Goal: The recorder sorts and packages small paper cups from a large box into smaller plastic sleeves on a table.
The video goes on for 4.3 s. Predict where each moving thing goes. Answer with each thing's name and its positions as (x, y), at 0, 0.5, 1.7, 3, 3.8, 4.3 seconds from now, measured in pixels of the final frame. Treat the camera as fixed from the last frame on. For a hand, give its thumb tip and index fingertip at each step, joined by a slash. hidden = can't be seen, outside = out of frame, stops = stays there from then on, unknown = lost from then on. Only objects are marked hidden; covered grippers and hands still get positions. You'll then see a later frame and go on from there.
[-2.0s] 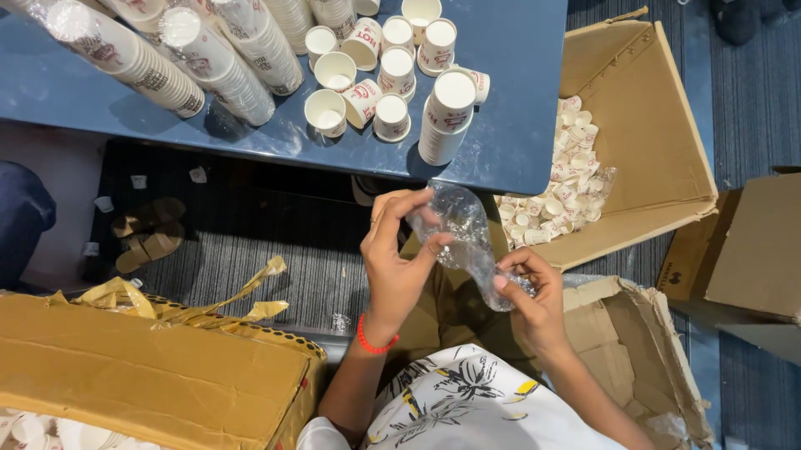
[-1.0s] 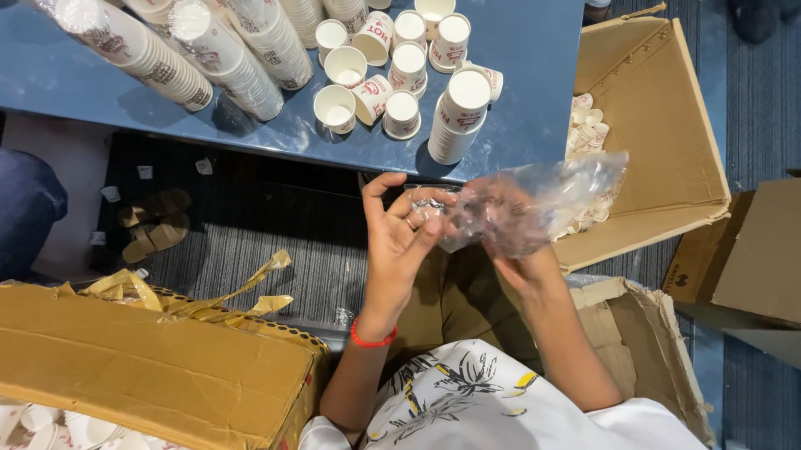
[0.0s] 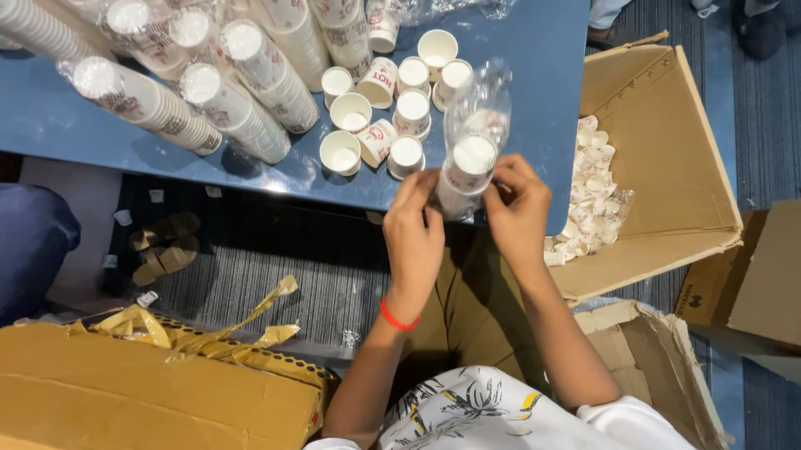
clear plastic sleeve: (473, 138) (487, 179) (546, 260) (446, 206) (523, 20) (466, 5)
stack of paper cups: (466, 176) (475, 200) (532, 252) (442, 204) (523, 24) (466, 5)
left hand: (426, 206)/(437, 172) (448, 237)/(446, 196) (533, 284)/(499, 264) (433, 195)/(411, 184) (448, 212)/(449, 201) (411, 199)/(410, 181)
right hand: (485, 183)/(481, 175) (489, 220)/(492, 208) (553, 276)/(562, 269) (477, 246)/(517, 215) (523, 41)/outside (501, 14)/outside

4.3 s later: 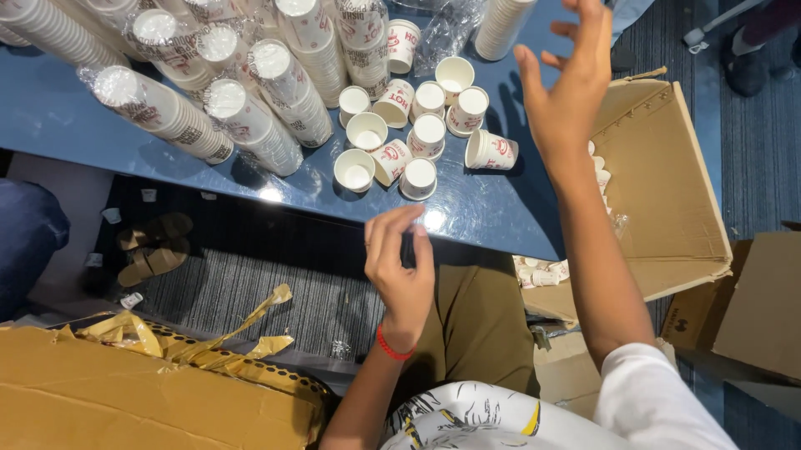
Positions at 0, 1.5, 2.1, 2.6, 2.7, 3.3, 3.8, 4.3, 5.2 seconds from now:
short stack of paper cups: (427, 136) (421, 141) (508, 123) (524, 149) (536, 153) (473, 215) hidden hidden hidden
white paper cup with red print: (491, 150) hidden (473, 157) (501, 231) (501, 231) (501, 231) (501, 231) (546, 205) hidden
white paper cup with red print: (354, 170) (338, 168) (386, 195) (403, 197) (403, 198) (398, 254) (411, 260) (417, 264) (423, 285)
white paper cup with red print: (390, 161) (390, 158) (419, 185) (426, 184) (425, 186) (395, 228) (397, 236) (402, 240) (412, 258)
white paper cup with red print: (365, 131) (363, 132) (396, 158) (401, 165) (398, 169) (428, 222) (428, 222) (428, 222) (455, 255)
left hand: (419, 227)/(419, 209) (397, 182)/(391, 147) (423, 207)/(423, 156) (430, 204)/(424, 166) (430, 203)/(419, 169) (396, 241)/(382, 204) (385, 248)/(392, 217) (388, 253)/(396, 220) (389, 279)/(408, 234)
right hand: (516, 46)/(556, 1) (435, 147)/(423, 107) (500, 133)/(516, 110) (528, 148)/(541, 129) (537, 154)/(550, 135) (459, 225)/(486, 212) (518, 226)/(513, 193) (549, 204)/(546, 162) (463, 273)/(497, 243)

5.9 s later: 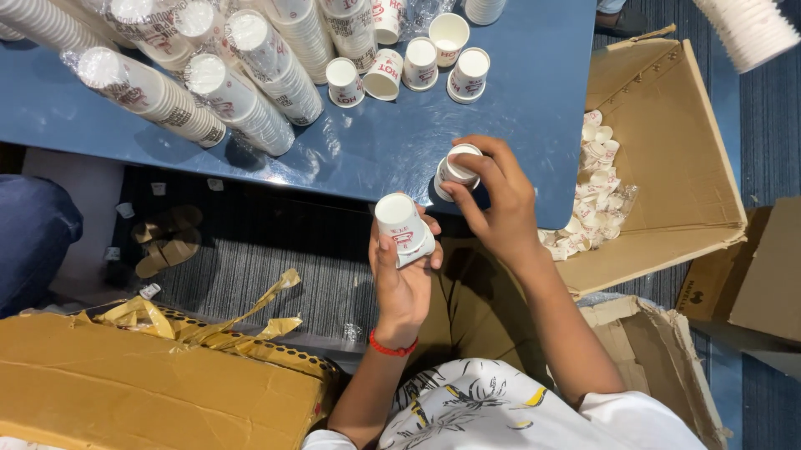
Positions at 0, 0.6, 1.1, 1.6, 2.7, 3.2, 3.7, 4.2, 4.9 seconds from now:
white paper cup with red print: (412, 244) (429, 234) (439, 176) hidden hidden hidden hidden hidden hidden
white paper cup with red print: (399, 220) (494, 211) hidden hidden hidden hidden hidden hidden hidden
white paper cup with red print: (383, 74) (383, 74) (383, 74) (383, 74) (454, 152) (405, 175) (367, 193) (474, 161) hidden
white paper cup with red print: (421, 63) (421, 63) (421, 63) (421, 63) (434, 149) hidden hidden hidden hidden
white paper cup with red print: (448, 36) (448, 36) (448, 36) (448, 36) (540, 141) (514, 159) (470, 173) hidden hidden
short stack of paper cups: (468, 74) (468, 74) (468, 74) (468, 74) (548, 194) (541, 208) (531, 213) (546, 166) (465, 158)
left hand: (378, 240)/(402, 202) (430, 236)/(439, 210) (485, 180)/(438, 142) (415, 127)/(386, 87) (470, 183)/(454, 124) (461, 195)/(464, 130) (396, 171)/(377, 169) (510, 176)/(468, 143) (451, 212)/(417, 123)
right hand: (447, 182)/(462, 157) (466, 237)/(506, 206) (436, 183)/(496, 127) (480, 96)/(483, 39) (532, 166)/(538, 131) (516, 175)/(541, 134) (498, 194)/(510, 139) (561, 173)/(562, 144) (557, 114)/(500, 68)

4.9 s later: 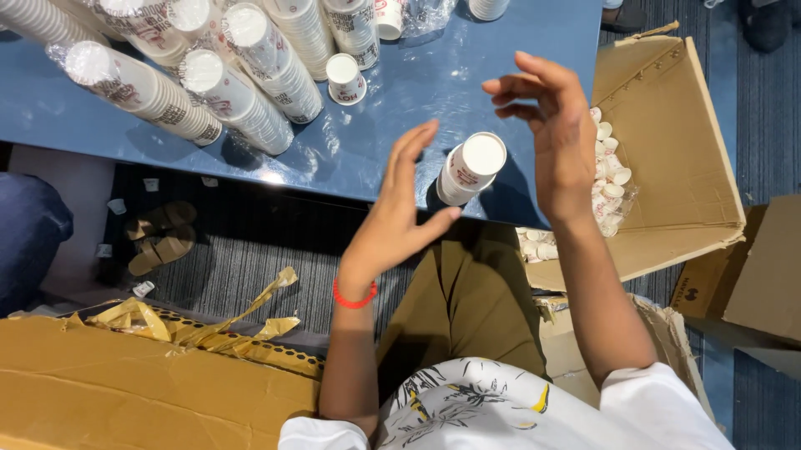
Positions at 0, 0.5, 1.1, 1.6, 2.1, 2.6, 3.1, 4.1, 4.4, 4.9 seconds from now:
clear plastic sleeve: (428, 15) (428, 15) (428, 15) (428, 15) (428, 15) (428, 15) (428, 15) (524, 69) (537, 215) (578, 265)
stack of paper cups: (471, 169) (471, 169) (471, 169) (471, 169) (471, 169) (482, 162) (486, 149) (470, 153) stops
white paper cup with red print: (345, 79) (350, 64) (361, 107) (449, 138) (509, 155) (488, 152) hidden hidden hidden hidden
white paper cup with red print: (388, 19) (396, 0) (431, 52) (472, 80) (470, 82) (539, 94) (494, 141) hidden hidden hidden
left hand: (463, 214)/(430, 122) (387, 109)/(371, 59) (383, 106)/(362, 104) (490, 142)/(466, 113) (538, 160)/(518, 137) (515, 165)/(481, 126) (503, 163)/(474, 132) (421, 223)/(411, 199) (521, 266)/(511, 221) (513, 309)/(534, 251)
right hand: (585, 116)/(521, 66) (400, 56)/(387, 17) (433, 74)/(423, 34) (461, 90)/(466, 56) (465, 87)/(467, 58) (556, 89)/(556, 63) (462, 168)/(481, 90) (551, 130)/(556, 112) (524, 301)/(524, 287) (585, 230)/(593, 217)

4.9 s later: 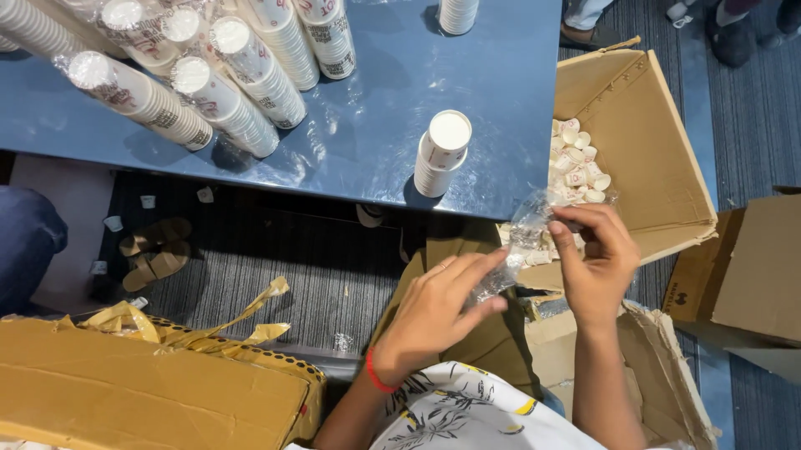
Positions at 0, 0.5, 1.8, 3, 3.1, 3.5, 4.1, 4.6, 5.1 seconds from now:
clear plastic sleeve: (526, 240) (545, 314) (467, 105) (440, 183) (437, 184) (440, 184) (452, 193) (404, 183) (457, 191)
stack of paper cups: (442, 154) (442, 154) (446, 174) (443, 185) (440, 184) (440, 181) (449, 192) (405, 183) (458, 192)
left hand: (488, 299)/(503, 242) (474, 272)/(475, 258) (408, 186)/(418, 151) (444, 253)/(436, 251) (449, 254)/(441, 258) (438, 235)/(418, 240) (460, 219)/(424, 194) (426, 197)/(411, 182) (388, 193)/(398, 187)
right hand: (553, 223)/(559, 210) (496, 259)/(496, 241) (476, 172)/(469, 154) (473, 234)/(485, 235) (472, 230)/(487, 232) (453, 235)/(467, 232) (468, 219)/(472, 203) (438, 231)/(454, 196) (455, 216)/(527, 194)

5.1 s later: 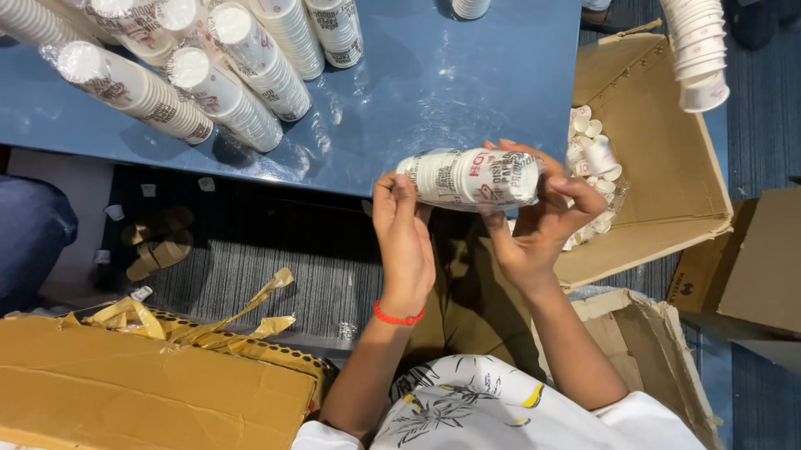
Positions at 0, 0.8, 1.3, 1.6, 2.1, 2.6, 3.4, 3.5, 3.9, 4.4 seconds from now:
clear plastic sleeve: (471, 179) (490, 4) outside outside hidden hidden hidden hidden hidden hidden
stack of paper cups: (471, 179) (490, 4) outside outside hidden hidden hidden hidden hidden hidden
left hand: (398, 180)/(408, 173) (465, 173)/(442, 127) (463, 258)/(428, 207) outside/(394, 412) outside outside unknown
right hand: (470, 206)/(550, 184) outside (432, 162)/(459, 105) (348, 290)/(335, 262) outside (27, 438)/(67, 379) (106, 369)/(136, 319) (111, 366)/(141, 319) (92, 396)/(127, 347) (82, 416)/(109, 360)

